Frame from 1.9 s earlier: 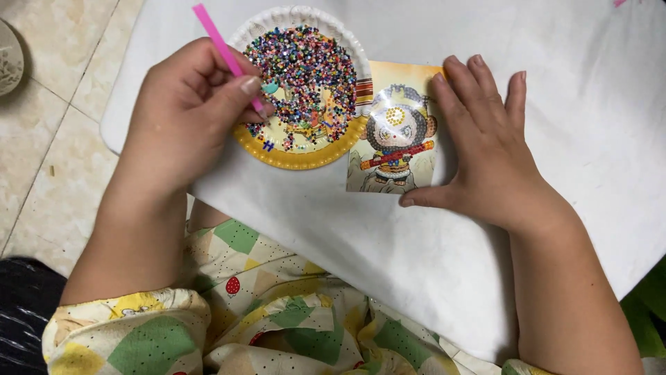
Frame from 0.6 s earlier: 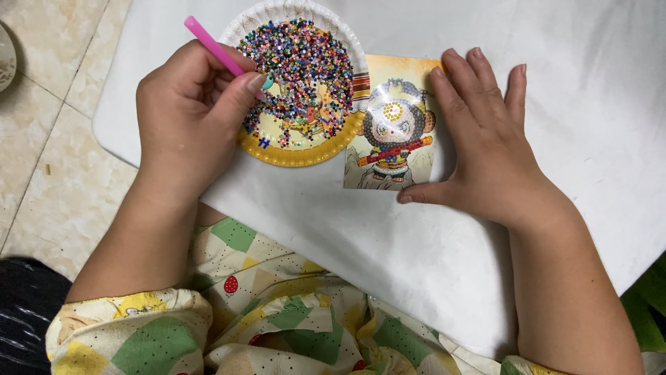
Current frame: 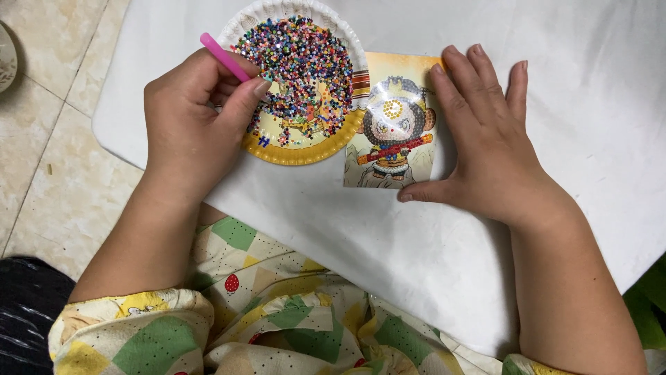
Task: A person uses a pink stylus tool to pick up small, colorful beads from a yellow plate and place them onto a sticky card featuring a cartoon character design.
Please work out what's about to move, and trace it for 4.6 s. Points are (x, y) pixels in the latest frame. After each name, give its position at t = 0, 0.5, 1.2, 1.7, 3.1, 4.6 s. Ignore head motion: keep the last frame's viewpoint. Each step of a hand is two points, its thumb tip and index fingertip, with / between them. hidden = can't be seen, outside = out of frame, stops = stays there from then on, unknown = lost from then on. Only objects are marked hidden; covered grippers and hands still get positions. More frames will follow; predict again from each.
pink stylus pen: (236, 70) (231, 70) (219, 72) (232, 84) (241, 87) (205, 87)
left hand: (261, 83)/(255, 76) (261, 85)/(254, 76) (242, 83)/(239, 79) (259, 93)/(251, 89) (265, 98)/(258, 94) (246, 92)/(242, 87)

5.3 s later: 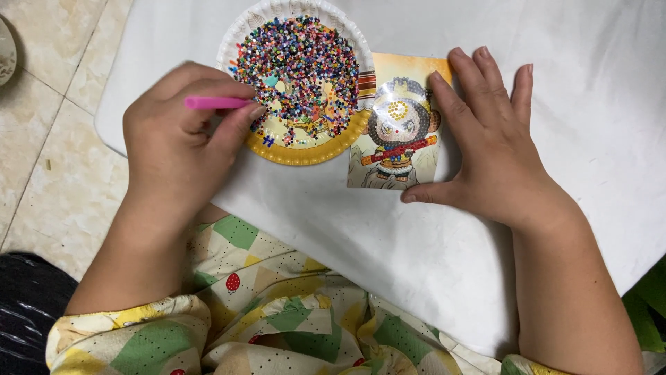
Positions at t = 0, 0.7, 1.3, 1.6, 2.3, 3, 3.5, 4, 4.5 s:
pink stylus pen: (223, 103) (209, 81) (222, 86) (197, 73) (191, 46) (239, 64) (291, 47) (234, 55) (312, 83)
left hand: (258, 100)/(249, 97) (242, 98)/(240, 86) (250, 98)/(248, 90) (231, 79)/(230, 69) (231, 53)/(230, 42) (262, 66)/(261, 61) (297, 76)/(297, 57) (258, 76)/(267, 70) (310, 109)/(330, 127)

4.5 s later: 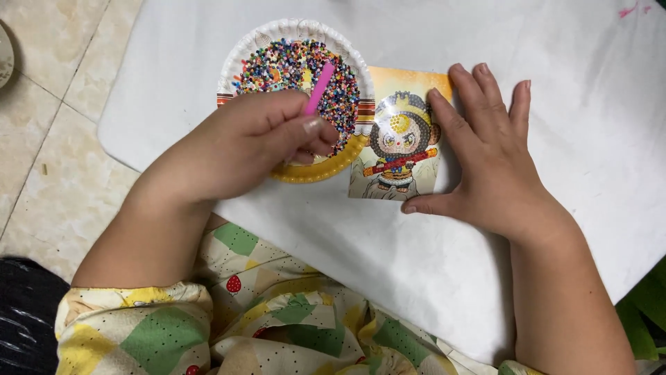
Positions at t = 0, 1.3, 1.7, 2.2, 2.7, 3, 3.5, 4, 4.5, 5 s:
pink stylus pen: (315, 96) (258, 67) (302, 97) (266, 80) (245, 63) (279, 93) (234, 53) (224, 51) (230, 88) (208, 101)
left hand: (313, 122)/(332, 138) (273, 81)/(299, 92) (309, 109)/(332, 124) (281, 93)/(308, 105) (258, 66)/(279, 86) (285, 109)/(297, 132) (250, 73)/(259, 100) (239, 43)/(252, 65) (256, 89)/(262, 94) (228, 100)/(240, 109)

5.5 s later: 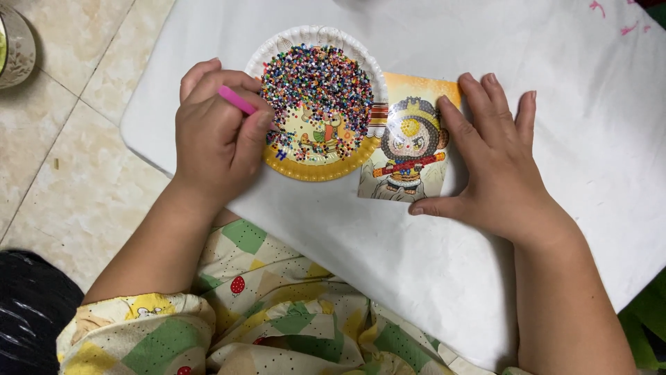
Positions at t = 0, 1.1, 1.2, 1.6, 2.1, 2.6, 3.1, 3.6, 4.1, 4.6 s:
pink stylus pen: (246, 106) (223, 102) (219, 106) (311, 116) (329, 113) (192, 45) (219, 58) (244, 67) (240, 64) (403, 108)
left hand: (264, 109)/(264, 125) (240, 99)/(243, 106) (238, 108)/(245, 113) (319, 135)/(309, 139) (328, 128)/(330, 82) (219, 50)/(238, 59) (240, 57)/(248, 71) (266, 65)/(273, 77) (266, 63)/(274, 76) (409, 116)/(413, 117)

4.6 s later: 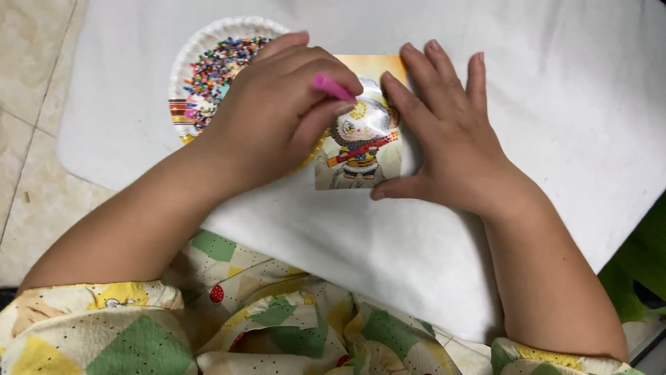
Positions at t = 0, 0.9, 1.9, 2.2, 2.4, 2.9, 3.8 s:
pink stylus pen: (335, 90) (349, 94) outside (200, 11) (199, 14) (194, 14) (192, 21)
left hand: (344, 97)/(348, 98) (353, 102)/(355, 104) (218, 13)/(222, 15) (235, 32)/(235, 32) (236, 36)/(235, 35) (227, 34)/(231, 39) (225, 38)/(226, 43)

